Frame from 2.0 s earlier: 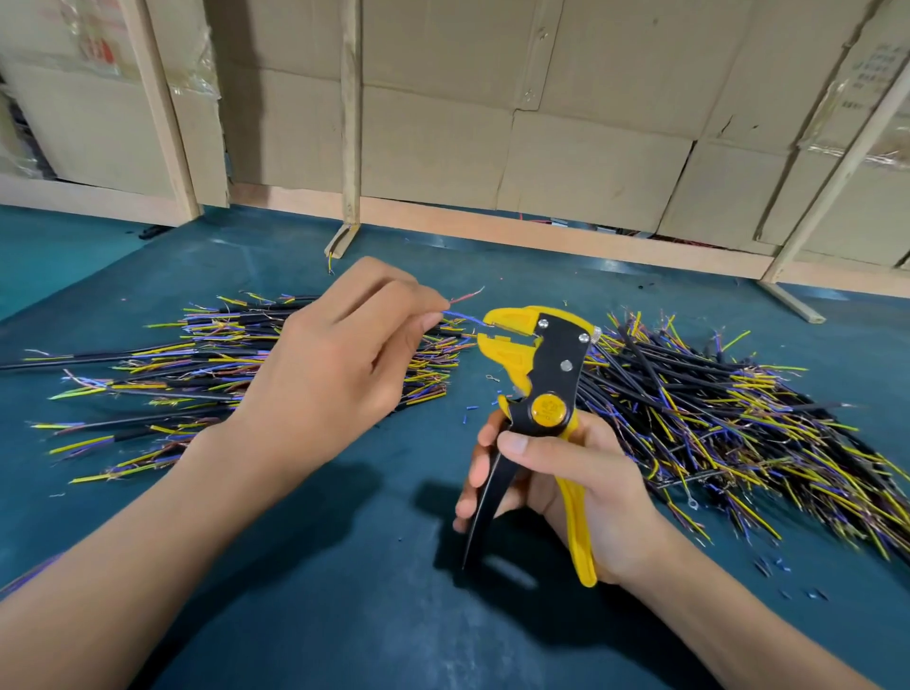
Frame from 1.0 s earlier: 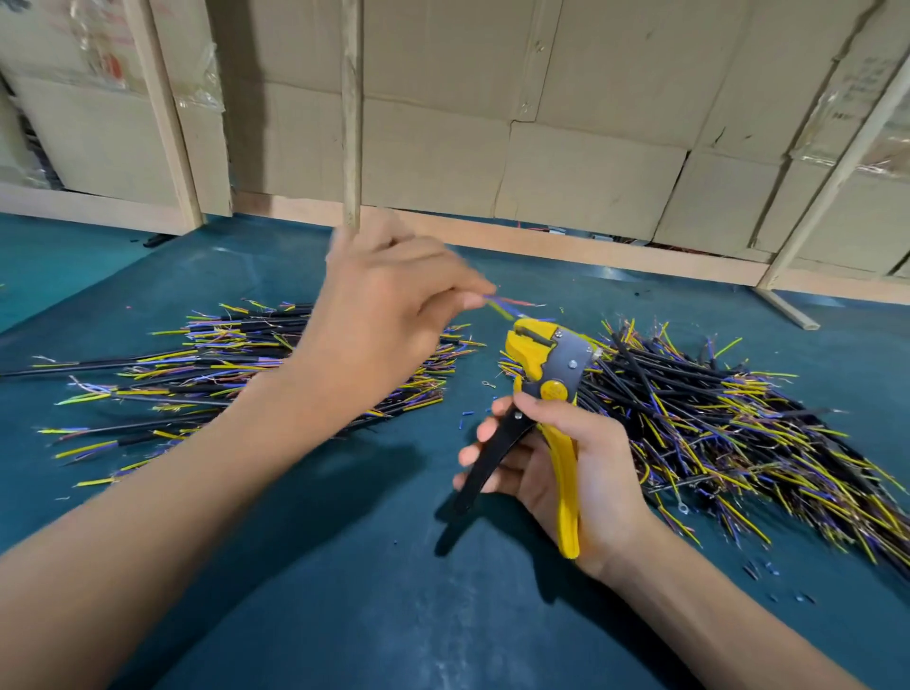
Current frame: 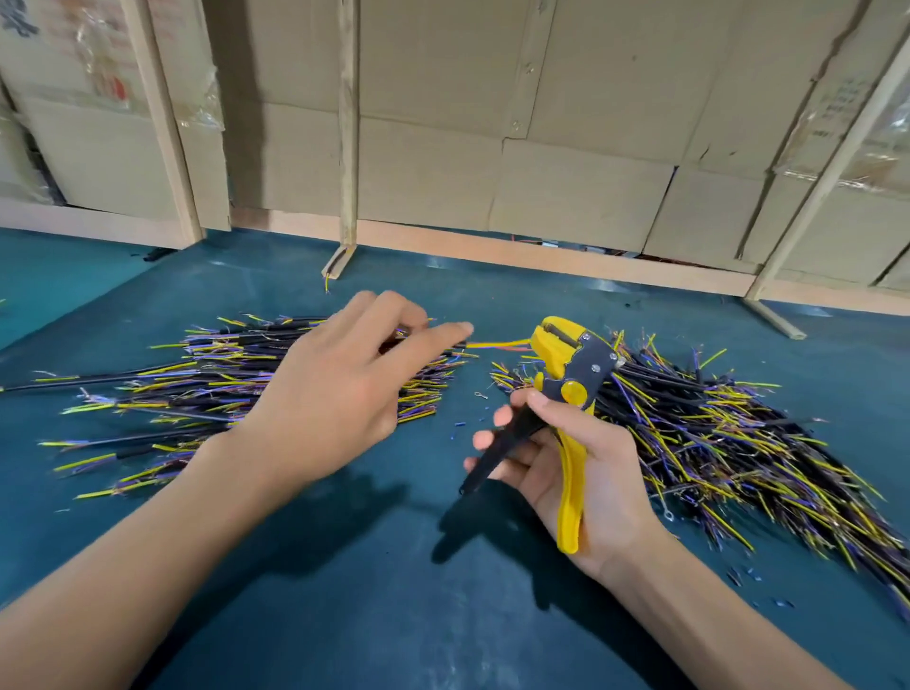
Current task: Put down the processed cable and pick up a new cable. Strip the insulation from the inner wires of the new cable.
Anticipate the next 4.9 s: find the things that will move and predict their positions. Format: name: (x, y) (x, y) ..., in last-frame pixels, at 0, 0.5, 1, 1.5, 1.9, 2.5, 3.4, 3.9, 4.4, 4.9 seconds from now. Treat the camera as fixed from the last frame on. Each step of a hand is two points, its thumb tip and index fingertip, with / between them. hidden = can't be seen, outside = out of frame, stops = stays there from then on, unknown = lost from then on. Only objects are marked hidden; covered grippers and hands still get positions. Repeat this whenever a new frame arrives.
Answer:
yellow and black wire stripper: (570, 394) (608, 380) (602, 383) (555, 403) (528, 421) (541, 419) (527, 424) (526, 424) (539, 416) (534, 421)
short black three-core cable: (404, 339) (428, 377) (444, 392) (417, 369) (398, 360) (405, 364) (411, 366) (413, 367) (387, 333) (388, 340)
left hand: (370, 360)/(447, 321) (406, 392)/(466, 368) (476, 405)/(492, 377) (454, 348)/(470, 357) (433, 333)/(448, 336) (437, 347)/(442, 346) (429, 347)/(436, 350) (434, 352)/(441, 351) (395, 342)/(424, 309) (376, 341)/(440, 311)
right hand: (521, 402)/(504, 404) (541, 384)/(541, 380) (528, 399)/(537, 385) (492, 421)/(491, 419) (469, 443)/(464, 450) (483, 437)/(474, 448) (473, 455)/(474, 462) (473, 455)/(474, 462) (493, 435)/(475, 450) (487, 440)/(468, 448)

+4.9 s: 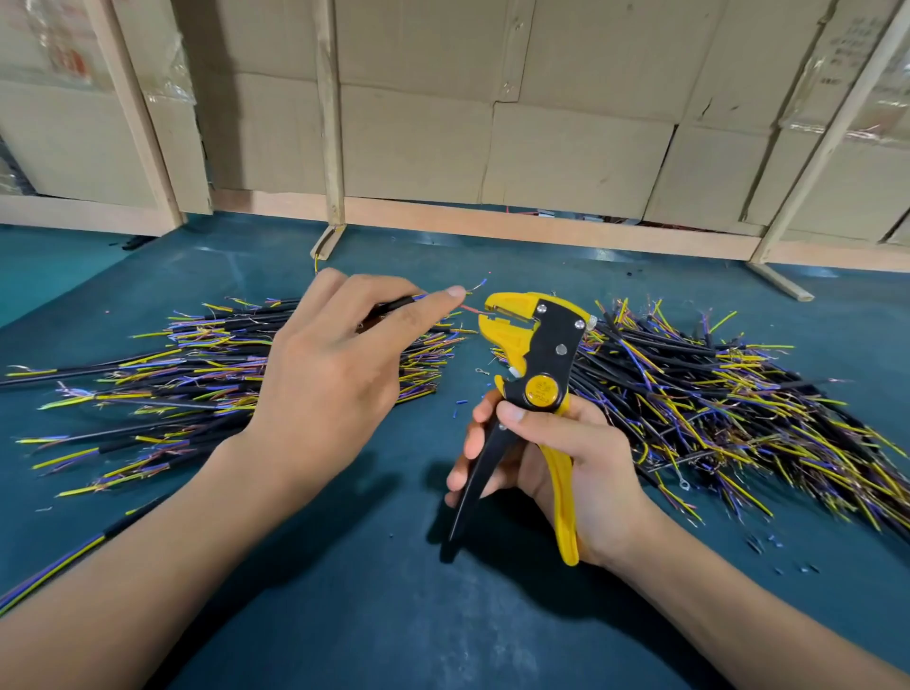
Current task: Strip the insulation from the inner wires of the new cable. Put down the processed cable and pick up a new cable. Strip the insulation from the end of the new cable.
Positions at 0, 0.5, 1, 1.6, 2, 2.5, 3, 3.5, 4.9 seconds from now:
yellow and black wire stripper: (539, 391) (536, 396) (537, 397) (540, 394) (554, 388) (552, 376) (565, 373) (599, 354) (617, 339)
short black three-core cable: (378, 313) (386, 313) (399, 324) (398, 328) (402, 336) (652, 267) hidden hidden hidden
short black three-core cable: hidden hidden hidden hidden hidden hidden hidden (472, 384) (470, 441)
left hand: (366, 316)/(433, 279) (390, 314)/(428, 287) (417, 322)/(447, 297) (416, 326)/(442, 298) (425, 329)/(452, 301) (632, 259)/(692, 211) (408, 339)/(409, 339) (474, 336)/(502, 318) (506, 395)/(522, 378)
right hand: (490, 414)/(470, 424) (487, 419)/(466, 425) (486, 423)/(468, 432) (493, 421)/(475, 435) (518, 430)/(507, 444) (499, 399)/(485, 401) (523, 379)/(500, 391) (546, 360)/(522, 360) (538, 358)/(548, 350)

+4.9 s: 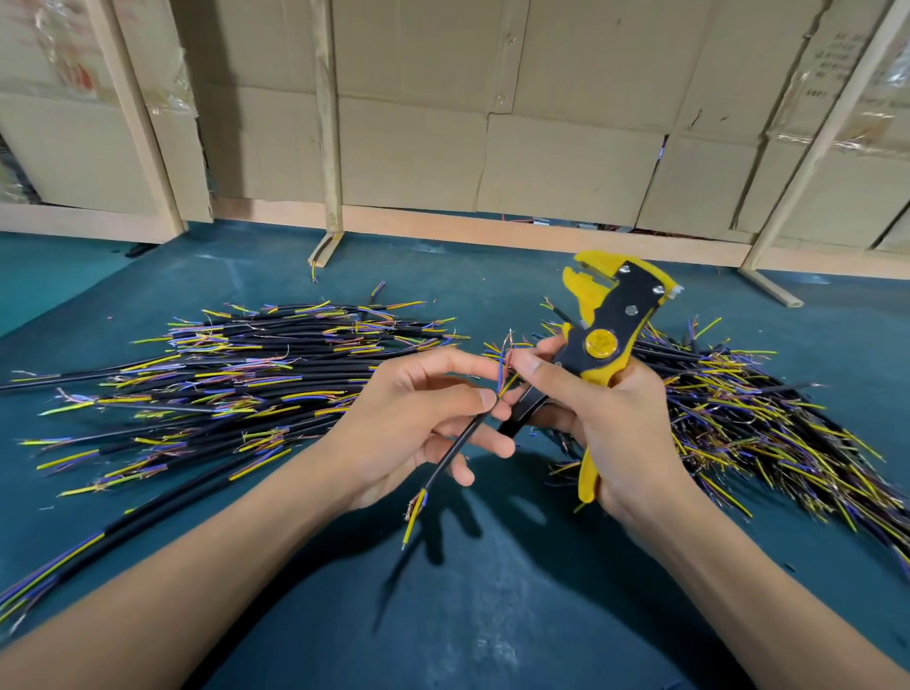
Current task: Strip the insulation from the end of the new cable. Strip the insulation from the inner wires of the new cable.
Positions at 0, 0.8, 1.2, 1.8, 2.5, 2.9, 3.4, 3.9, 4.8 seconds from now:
yellow and black wire stripper: (599, 346) (570, 362) (539, 379) (527, 396) (535, 393) (549, 380) (528, 395) (534, 381) (561, 370)
short black three-core cable: (458, 444) (417, 415) (400, 382) (388, 375) (398, 376) (382, 360) (397, 362) (395, 361) hidden
left hand: (492, 399)/(508, 383) (477, 357)/(461, 355) (448, 324)/(433, 323) (441, 322)/(431, 323) (444, 317)/(432, 320) (431, 326)/(430, 325) (433, 331)/(441, 322) (431, 337)/(436, 319) (370, 364)/(361, 367)
right hand: (523, 364)/(534, 356) (500, 387)/(518, 376) (479, 415)/(481, 403) (467, 442)/(469, 431) (480, 447)/(484, 440) (494, 417)/(480, 413) (476, 443)/(468, 433) (499, 403)/(473, 416) (537, 356)/(509, 373)

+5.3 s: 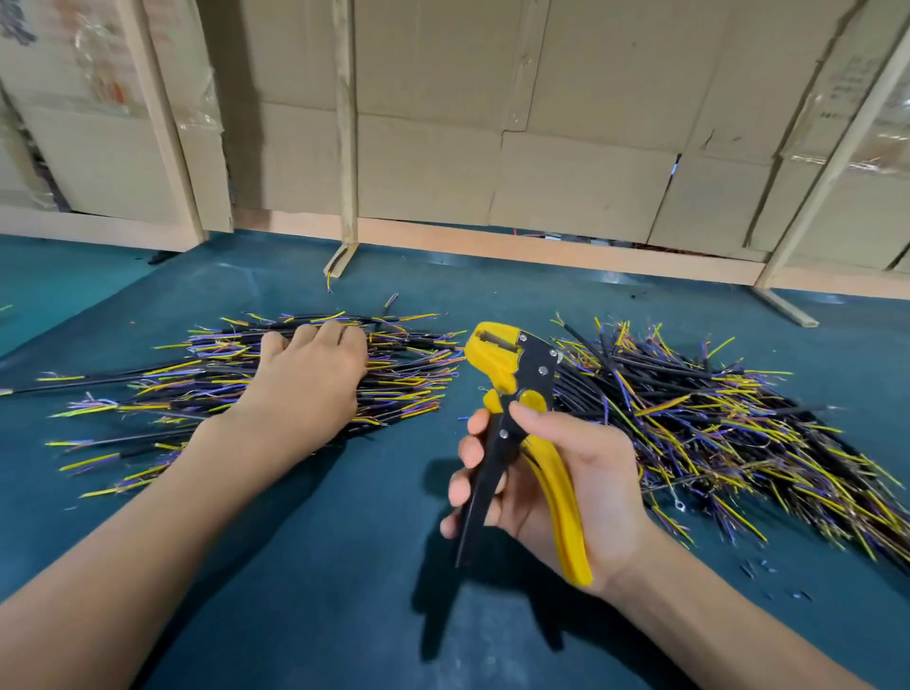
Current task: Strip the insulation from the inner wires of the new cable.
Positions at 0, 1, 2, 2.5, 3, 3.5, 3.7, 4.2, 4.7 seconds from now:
yellow and black wire stripper: (526, 404) (596, 374) (647, 357) (561, 386) (569, 383) (576, 380) (540, 409) (543, 413) (547, 413)
short black three-core cable: hidden (452, 424) (483, 460) (445, 319) (455, 334) (417, 319) (375, 294) (360, 311) (365, 326)
left hand: (348, 364)/(349, 356) (479, 409)/(488, 371) (461, 472)/(492, 487) (452, 361)/(483, 347) (466, 386)/(489, 351) (457, 367)/(471, 330) (431, 332)/(438, 288) (444, 333)/(433, 305) (457, 332)/(438, 315)
right hand: (499, 414)/(460, 433) (514, 398)/(530, 378) (556, 365)/(579, 352) (496, 410)/(499, 405) (494, 414)/(510, 396) (515, 394)/(515, 398) (484, 426)/(485, 433) (479, 438)/(479, 438) (488, 445)/(493, 450)

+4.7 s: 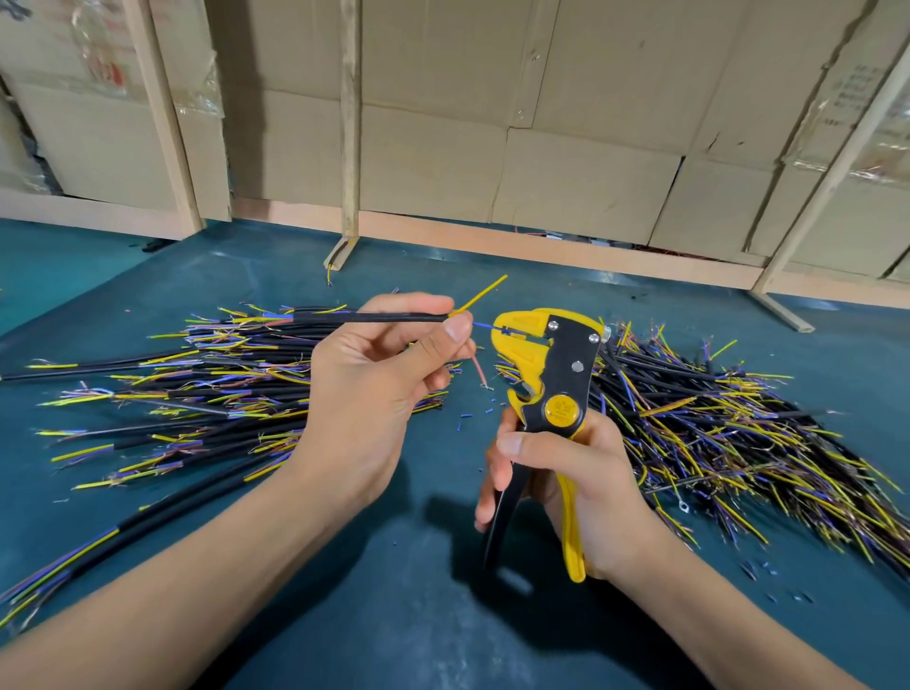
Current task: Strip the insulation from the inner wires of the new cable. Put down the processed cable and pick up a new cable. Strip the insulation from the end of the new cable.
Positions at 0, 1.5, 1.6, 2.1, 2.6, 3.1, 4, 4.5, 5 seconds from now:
yellow and black wire stripper: (559, 411) (532, 410) (528, 400) (548, 404) (555, 392) (579, 382) (611, 367) (537, 418) (559, 417)
short black three-core cable: (377, 317) (365, 334) (353, 291) hidden hidden hidden hidden hidden hidden
short black three-core cable: hidden hidden hidden hidden (393, 337) (457, 366) (460, 351) (369, 311) (374, 318)
left hand: (472, 327)/(452, 308) (448, 319)/(427, 320) (440, 288)/(420, 288) (494, 302)/(511, 281) (421, 325)/(434, 311) (450, 314)/(468, 293) (499, 419)/(516, 394) (456, 318)/(448, 301) (478, 329)/(455, 319)
right hand: (498, 442)/(503, 447) (491, 440)/(479, 443) (485, 416)/(469, 431) (510, 399)/(498, 415) (521, 386)/(500, 403) (515, 400)/(513, 394) (537, 391)/(544, 377) (473, 433)/(471, 442) (499, 449)/(500, 462)

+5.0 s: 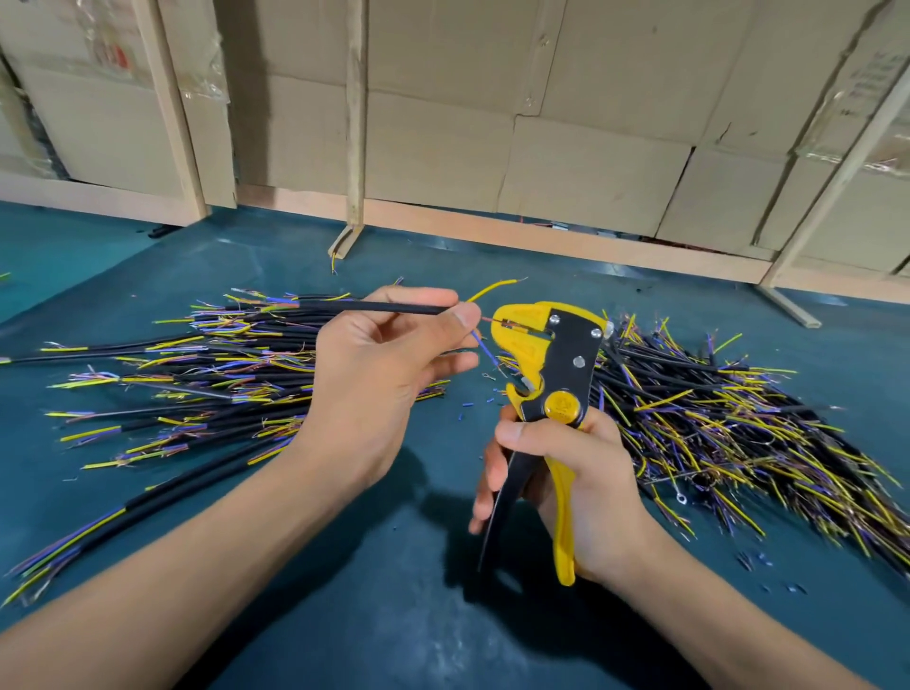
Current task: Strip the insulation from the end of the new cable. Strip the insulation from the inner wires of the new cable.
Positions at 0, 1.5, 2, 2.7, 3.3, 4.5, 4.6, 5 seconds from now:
yellow and black wire stripper: (559, 407) (542, 413) (546, 413) (542, 409) (530, 393) (582, 378) (581, 378) (568, 381)
short black three-core cable: (377, 306) (366, 324) (363, 321) (361, 312) hidden hidden hidden hidden
left hand: (480, 319)/(457, 308) (458, 313)/(436, 312) (454, 315)/(433, 312) (452, 302)/(427, 307) (414, 321)/(411, 308) (390, 352)/(482, 316) (403, 344)/(472, 303) (452, 321)/(416, 344)
right hand: (499, 437)/(500, 451) (490, 433)/(480, 441) (493, 439)/(480, 442) (498, 422)/(483, 441) (474, 407)/(468, 421) (518, 381)/(518, 385) (518, 383)/(518, 386) (510, 384)/(504, 390)

